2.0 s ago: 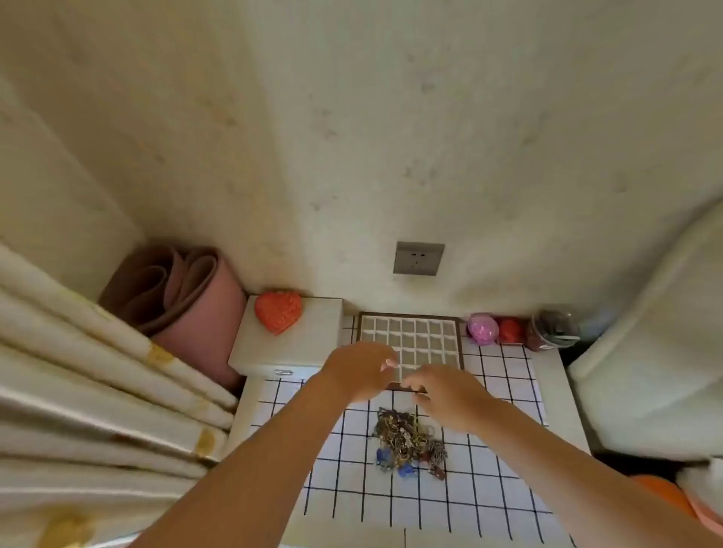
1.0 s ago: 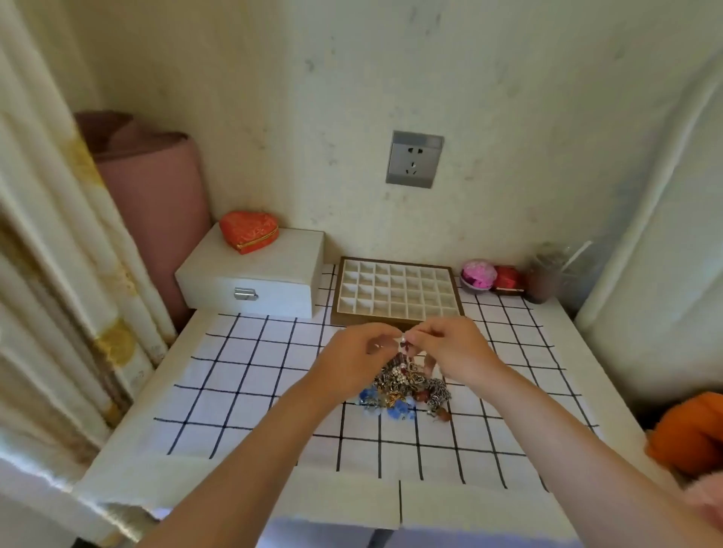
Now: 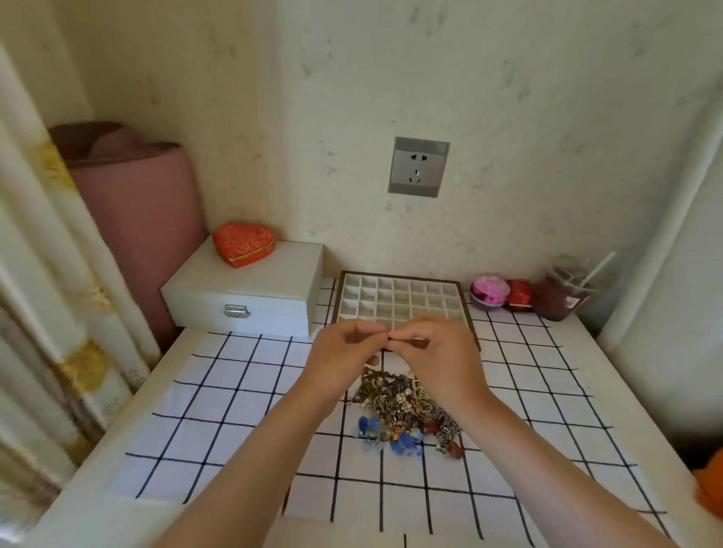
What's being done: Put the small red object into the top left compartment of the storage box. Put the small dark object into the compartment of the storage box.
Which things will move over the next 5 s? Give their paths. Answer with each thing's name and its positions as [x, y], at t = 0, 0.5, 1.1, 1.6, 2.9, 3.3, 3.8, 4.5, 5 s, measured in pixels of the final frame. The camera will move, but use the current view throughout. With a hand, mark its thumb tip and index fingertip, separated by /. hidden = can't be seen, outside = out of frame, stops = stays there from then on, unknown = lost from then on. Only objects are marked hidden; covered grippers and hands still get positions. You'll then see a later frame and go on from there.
small red earring: [389, 337] [358, 315] [343, 328] stops
small dark red earring: hidden hidden hidden hidden [397, 385] [405, 366] [385, 337] [348, 326] [344, 328]
left hand: [385, 333]/[388, 329] [351, 342]/[347, 325] [348, 337]/[348, 325] [347, 340]/[346, 329] [397, 390]/[399, 378] [400, 365]/[407, 355] [386, 339]/[386, 334] [336, 337]/[343, 322] [339, 338]/[344, 325]
right hand: [385, 341]/[383, 334] [361, 310]/[360, 319] [345, 325]/[341, 331] [347, 323]/[344, 328] [405, 395]/[395, 388] [405, 373]/[405, 364] [384, 343]/[387, 340] [350, 321]/[350, 334] [349, 326]/[356, 331]

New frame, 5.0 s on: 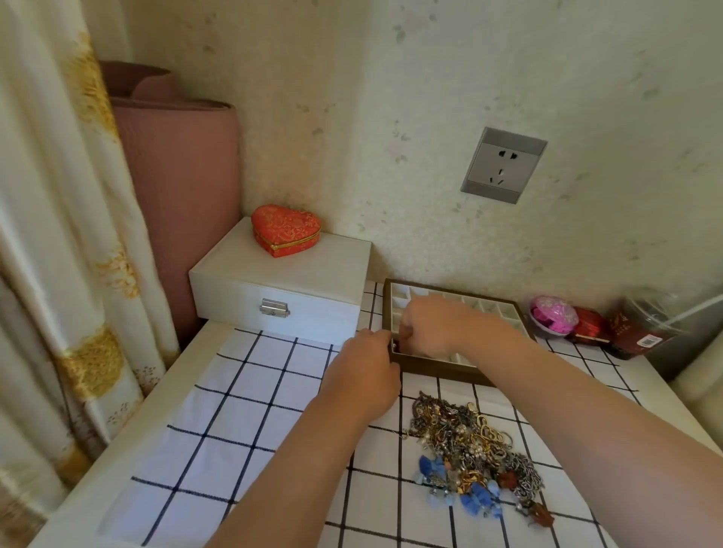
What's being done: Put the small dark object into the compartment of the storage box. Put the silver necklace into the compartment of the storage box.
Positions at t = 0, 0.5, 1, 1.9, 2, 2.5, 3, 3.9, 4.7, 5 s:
silver necklace: hidden hidden hidden [438, 406] [438, 407] [442, 403] [444, 383] [441, 319] [426, 309] [443, 333]
left hand: [395, 355]/[398, 339] [403, 361]/[407, 330] [403, 353]/[399, 322] [432, 391]/[431, 388] [430, 389]/[428, 388] [433, 369]/[436, 378] [445, 327]/[447, 342] [402, 271]/[410, 268] [428, 261]/[438, 260] [447, 290]/[458, 289]
right hand: [402, 341]/[407, 348] [428, 336]/[393, 337] [430, 333]/[397, 335] [451, 394]/[434, 390] [448, 393]/[434, 390] [457, 389]/[425, 375] [471, 334]/[472, 340] [474, 324]/[465, 323] [425, 336]/[416, 326] [442, 315]/[441, 313]

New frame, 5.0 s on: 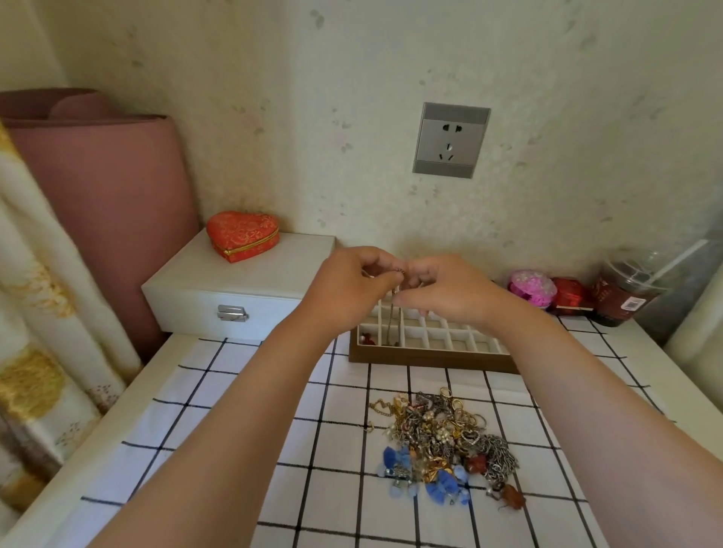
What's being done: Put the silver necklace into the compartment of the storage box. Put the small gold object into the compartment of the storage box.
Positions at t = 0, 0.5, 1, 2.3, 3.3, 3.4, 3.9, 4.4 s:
silver necklace: [393, 319] [391, 333] [387, 338] stops
thin gold necklace: [384, 407] [384, 407] [384, 407] [385, 403] [390, 382] [381, 375] [367, 376] [424, 367]
left hand: [399, 274]/[407, 271] [395, 318]/[399, 315] [381, 338]/[386, 330] [384, 391]/[391, 388] [380, 297]/[379, 333] [380, 284]/[377, 319] [362, 279]/[367, 294] [349, 320]/[339, 348]
right hand: [397, 301]/[395, 298] [400, 336]/[397, 332] [415, 339]/[383, 342] [435, 397]/[408, 393] [393, 366]/[385, 372] [392, 351]/[388, 342] [360, 408]/[347, 371] [422, 327]/[417, 362]

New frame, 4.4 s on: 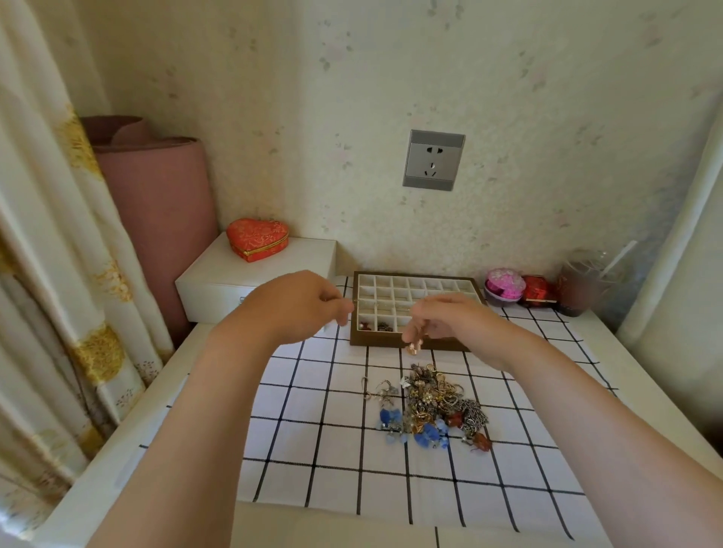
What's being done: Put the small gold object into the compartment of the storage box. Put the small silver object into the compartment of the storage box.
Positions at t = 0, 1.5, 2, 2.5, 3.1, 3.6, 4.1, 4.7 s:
thin gold necklace: [412, 342] [411, 321] [409, 322] [406, 328] hidden hidden [405, 327] [405, 327]
left hand: [352, 302]/[345, 325] [396, 286]/[392, 294] [412, 309]/[419, 308] [397, 319]/[405, 316] [404, 337]/[410, 313] [401, 338]/[405, 318] [392, 335]/[396, 314] [424, 368]/[424, 362]
right hand: [410, 308]/[406, 336] [407, 300]/[411, 306] [424, 311]/[410, 308] [424, 318]/[405, 326] [428, 327]/[400, 332] [420, 325]/[401, 326] [429, 328]/[410, 333] [429, 366]/[422, 365]

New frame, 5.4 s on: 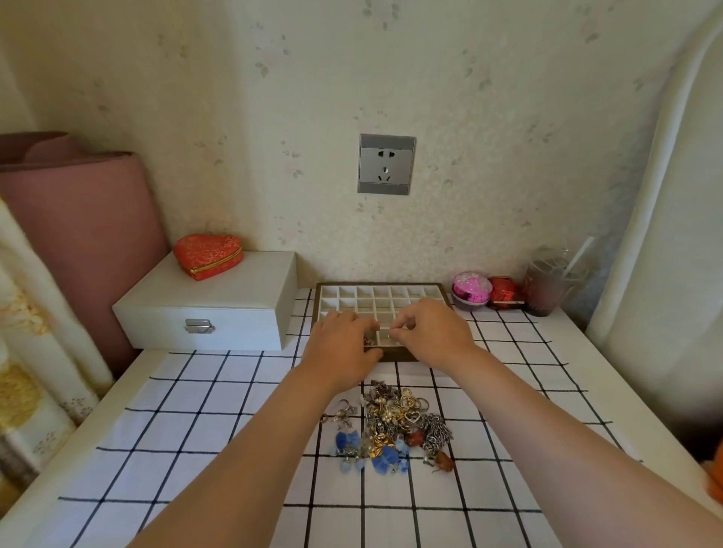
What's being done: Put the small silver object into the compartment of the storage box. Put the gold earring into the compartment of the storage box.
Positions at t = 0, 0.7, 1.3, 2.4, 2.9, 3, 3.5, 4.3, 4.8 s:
brown compartment tray: [383, 318] [382, 327] [379, 332] stops
small silver earring: [385, 329] [381, 351] [378, 360] stops
gold earring: hidden hidden [401, 392] [382, 345] [378, 357] stops
left hand: [380, 344]/[379, 321] [367, 362]/[370, 351] [362, 368]/[374, 360] [372, 344]/[378, 330] [387, 375]/[380, 347] [391, 373]/[381, 346] [385, 369]/[388, 357] [403, 382]/[406, 367] [397, 363]/[402, 363]
right hand: [388, 328]/[389, 331] [405, 362]/[385, 352] [406, 381]/[386, 378] [384, 346]/[385, 349] [393, 355]/[377, 360] [394, 361]/[375, 363] [412, 371]/[396, 372] [410, 373]/[405, 372] [415, 361]/[415, 361]

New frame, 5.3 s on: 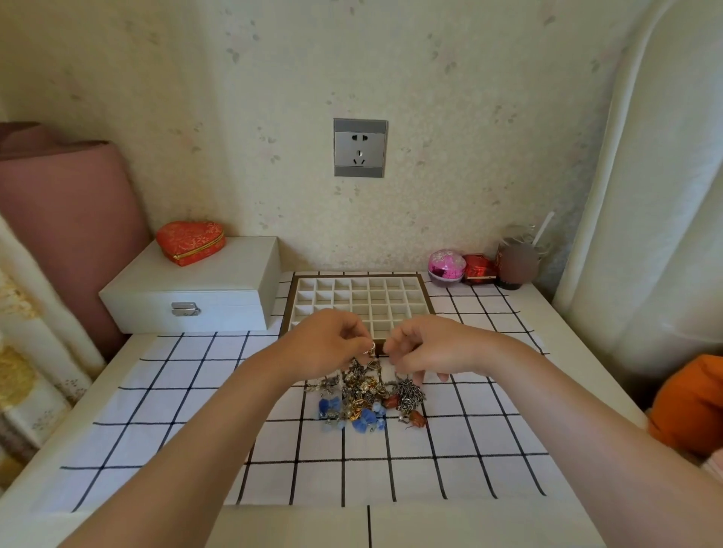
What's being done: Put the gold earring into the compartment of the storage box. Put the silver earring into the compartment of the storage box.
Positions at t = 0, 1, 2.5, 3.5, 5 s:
silver loop earring: [381, 348] [382, 328] [381, 333] [381, 332] hidden
left hand: [372, 339]/[373, 347] [366, 332]/[369, 331] [374, 348]/[373, 311] [378, 355]/[382, 320] [343, 381]/[352, 369]
right hand: [399, 366]/[384, 354] [380, 320]/[379, 325] [394, 330]/[370, 328] [398, 333]/[376, 330] [359, 372]/[358, 366]

